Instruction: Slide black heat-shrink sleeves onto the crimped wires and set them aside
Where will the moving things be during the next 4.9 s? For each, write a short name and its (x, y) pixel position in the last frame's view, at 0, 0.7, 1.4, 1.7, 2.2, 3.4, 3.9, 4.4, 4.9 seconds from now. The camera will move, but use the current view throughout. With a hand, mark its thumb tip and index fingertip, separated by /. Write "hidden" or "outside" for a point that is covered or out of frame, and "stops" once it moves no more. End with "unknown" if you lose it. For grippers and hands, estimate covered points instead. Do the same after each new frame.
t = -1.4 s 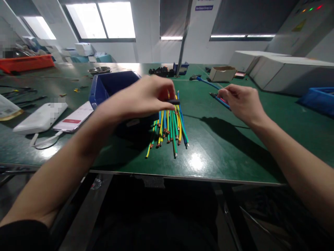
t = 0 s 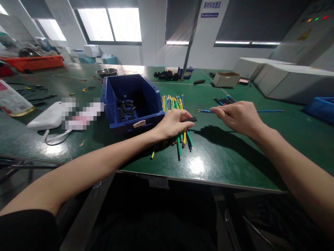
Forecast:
blue crimped wire: (241, 111) (235, 114) (235, 115) (232, 115) (227, 113) (224, 111) (224, 111) (230, 107) (231, 108)
black heat-shrink sleeve: (190, 120) (189, 120) (189, 120) (190, 119) (194, 113) (197, 111) stops
left hand: (194, 125)/(193, 122) (192, 123)/(194, 122) (192, 124)/(192, 124) (194, 123)/(193, 122) (194, 109)/(190, 113) (193, 109)/(188, 121) (190, 113)/(185, 123) (192, 112)/(186, 121) (191, 112)/(187, 120)
right hand: (210, 110)/(217, 118) (209, 119)/(214, 120) (202, 118)/(205, 121) (201, 119)/(202, 120) (209, 114)/(206, 118) (208, 114)/(200, 112) (208, 114)/(198, 112) (207, 117)/(202, 111) (206, 119)/(203, 113)

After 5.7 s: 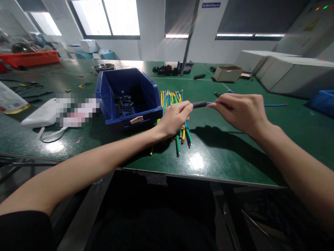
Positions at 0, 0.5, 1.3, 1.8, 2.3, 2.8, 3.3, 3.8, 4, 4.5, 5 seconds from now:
blue crimped wire: (235, 104) (232, 97) (242, 89) (248, 93) (226, 110) (227, 113) hidden hidden hidden hidden hidden
black heat-shrink sleeve: (199, 105) (198, 103) (208, 82) (228, 61) (212, 94) (213, 98) hidden hidden hidden hidden hidden
left hand: (193, 105)/(186, 115) (191, 103)/(185, 113) (190, 104)/(189, 116) (187, 123)/(189, 112) (188, 122)/(188, 118) (187, 122)/(189, 118) (133, 63)/(140, 64) (140, 108)/(140, 106) (140, 109)/(140, 106) (138, 110)/(137, 107) (138, 110)/(140, 104)
right hand: (209, 106)/(214, 108) (215, 105)/(230, 104) (227, 91)/(231, 95) (238, 89)/(232, 80) (216, 106)/(213, 101) (220, 108)/(215, 106) (229, 107)/(221, 105) (230, 107)/(222, 105) (230, 107)/(222, 105) (203, 116)/(198, 108) (190, 147)/(180, 114)

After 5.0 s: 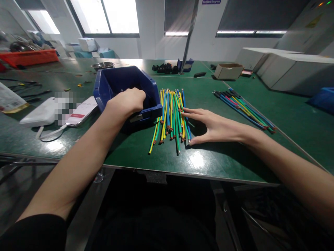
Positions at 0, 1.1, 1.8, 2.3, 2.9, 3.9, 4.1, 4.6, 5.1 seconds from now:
yellow-green crimped wire: (185, 122) (212, 101) (227, 72) (234, 89) (231, 94) (232, 91) (231, 91) (232, 90) (238, 87)
black heat-shrink sleeve: hidden hidden (176, 88) (177, 89) (179, 93) (178, 94) (177, 95) (177, 95) (180, 97)
right hand: (190, 146)/(179, 113) (208, 95)/(206, 102) (224, 82)/(226, 92) (234, 90)/(249, 103) (226, 93)/(239, 102) (228, 90)/(236, 96) (228, 90)/(237, 96) (230, 90)/(239, 93) (235, 88)/(243, 91)

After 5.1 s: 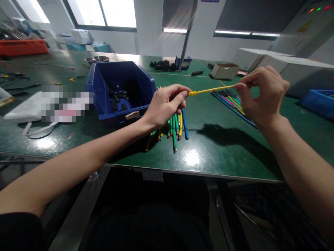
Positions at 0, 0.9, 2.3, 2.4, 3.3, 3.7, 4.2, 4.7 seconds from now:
yellow-green crimped wire: (235, 86) (235, 105) (228, 107) (226, 106) (225, 111) (226, 102) (228, 103) (229, 101)
black heat-shrink sleeve: (178, 94) hidden (190, 106) (190, 104) (189, 107) (192, 100) (191, 104) (195, 101)
left hand: (187, 93)/(192, 96) (200, 108)/(200, 117) (187, 98)/(181, 110) (188, 96)/(180, 109) (191, 94)/(180, 107) (192, 97)/(182, 107) (186, 101)/(181, 108) (194, 99)/(183, 107)
right hand: (232, 86)/(240, 90) (201, 112)/(208, 111) (198, 111)/(199, 106) (197, 110)/(197, 104) (197, 114)/(194, 110) (200, 103)/(200, 103) (199, 107)/(198, 107) (201, 105)/(202, 106)

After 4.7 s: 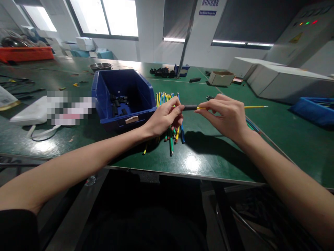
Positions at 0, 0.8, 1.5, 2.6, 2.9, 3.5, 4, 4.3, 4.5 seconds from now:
yellow-green crimped wire: (221, 107) (217, 110) (215, 110) (214, 108) (213, 112) (206, 118) (206, 114) stops
black heat-shrink sleeve: (190, 107) (189, 107) (188, 107) (195, 90) (197, 88) (190, 101) (189, 99) stops
left hand: (189, 106)/(179, 113) (192, 103)/(180, 112) (186, 100)/(177, 109) (142, 101)/(141, 100) (143, 103)/(143, 101) (144, 104)/(143, 102) stops
right hand: (196, 111)/(197, 111) (195, 112)/(195, 111) (196, 111)/(193, 108) (206, 105)/(203, 100) (203, 107)/(200, 103) (202, 117)/(197, 111) (204, 114)/(198, 110) (205, 113)/(199, 110) (206, 112)/(201, 109)

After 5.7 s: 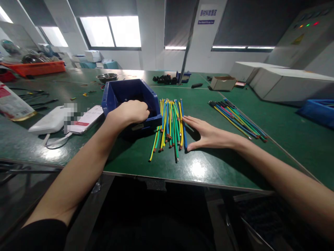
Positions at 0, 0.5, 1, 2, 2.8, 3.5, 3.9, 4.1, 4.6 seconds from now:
blue crimped wire: (184, 125) (189, 124) (208, 102) (209, 102) (230, 87) (220, 92) (220, 105) (223, 102) (232, 109)
left hand: (147, 111)/(143, 112) (172, 86)/(167, 95) (190, 109)/(181, 111) (169, 139)/(170, 140) (195, 125)/(198, 123) (194, 125)/(194, 123) (196, 132)/(196, 129) stops
right hand: (188, 149)/(181, 117) (189, 130)/(181, 122) (218, 93)/(198, 109) (212, 110)/(208, 100) (225, 99)/(225, 88) (227, 96)/(230, 95) (215, 106)/(217, 107) (217, 105)/(213, 103) (209, 112)/(215, 114)

